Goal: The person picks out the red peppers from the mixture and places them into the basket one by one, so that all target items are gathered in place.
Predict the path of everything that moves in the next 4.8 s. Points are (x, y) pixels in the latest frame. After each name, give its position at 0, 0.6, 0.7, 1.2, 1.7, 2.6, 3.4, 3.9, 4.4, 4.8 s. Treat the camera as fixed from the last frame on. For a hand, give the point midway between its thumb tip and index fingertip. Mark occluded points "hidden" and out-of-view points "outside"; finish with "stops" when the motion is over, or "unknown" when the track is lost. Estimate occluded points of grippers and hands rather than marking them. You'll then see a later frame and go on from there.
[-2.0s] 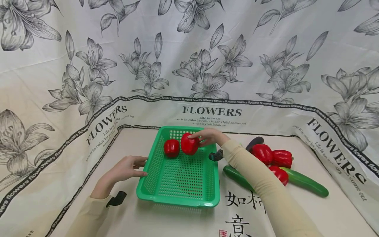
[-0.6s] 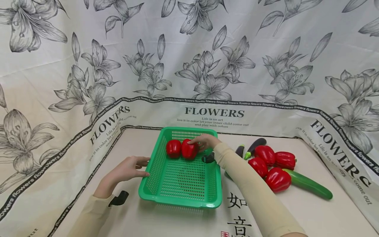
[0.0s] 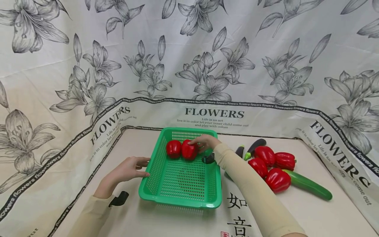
right hand: (197, 143) (198, 144) (197, 144) (198, 144) (201, 142) (214, 139) (240, 143) (257, 146) (273, 153) (287, 158)

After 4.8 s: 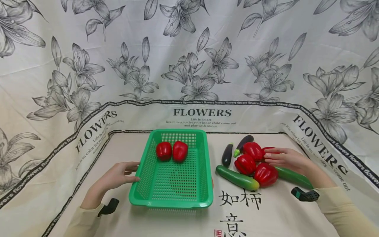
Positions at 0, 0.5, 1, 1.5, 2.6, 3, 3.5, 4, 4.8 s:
red bell pepper: (266, 175) (266, 175) (266, 175) (266, 175) (263, 176) (263, 177) (264, 176) (268, 173) (265, 165)
right hand: (273, 153) (284, 162) (285, 170) (281, 172) (276, 173) (276, 173) (274, 175) (278, 173) (274, 162)

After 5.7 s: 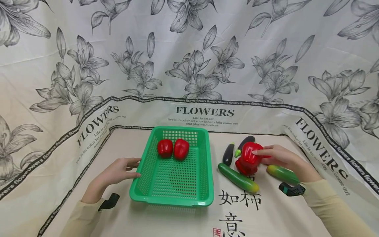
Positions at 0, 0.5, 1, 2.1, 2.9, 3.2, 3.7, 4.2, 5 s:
red bell pepper: (252, 155) (240, 151) (228, 149) (203, 144) (184, 146) (181, 147) (176, 151) (169, 154) (163, 160)
right hand: (260, 151) (247, 148) (236, 146) (211, 140) (192, 143) (188, 145) (182, 148) (177, 151) (171, 156)

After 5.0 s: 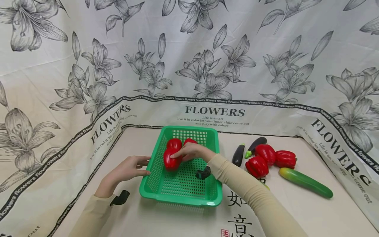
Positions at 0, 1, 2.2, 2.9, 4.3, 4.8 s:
right hand: (180, 156) (179, 160) (189, 158) (195, 152) (226, 140) (241, 142)

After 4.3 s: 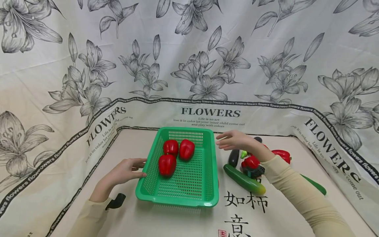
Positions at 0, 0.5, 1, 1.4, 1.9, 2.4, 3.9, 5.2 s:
right hand: (222, 140) (236, 142) (249, 145) (258, 146) (265, 153) (267, 159) (263, 167) (258, 167)

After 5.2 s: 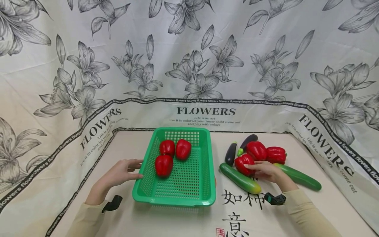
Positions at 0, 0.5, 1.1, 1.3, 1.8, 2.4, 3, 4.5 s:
red bell pepper: (245, 165) (247, 164) (252, 164) (252, 163) (251, 160) (244, 158) (235, 155) (208, 151)
right hand: (254, 165) (255, 165) (262, 163) (262, 162) (261, 159) (254, 156) (245, 154) (217, 149)

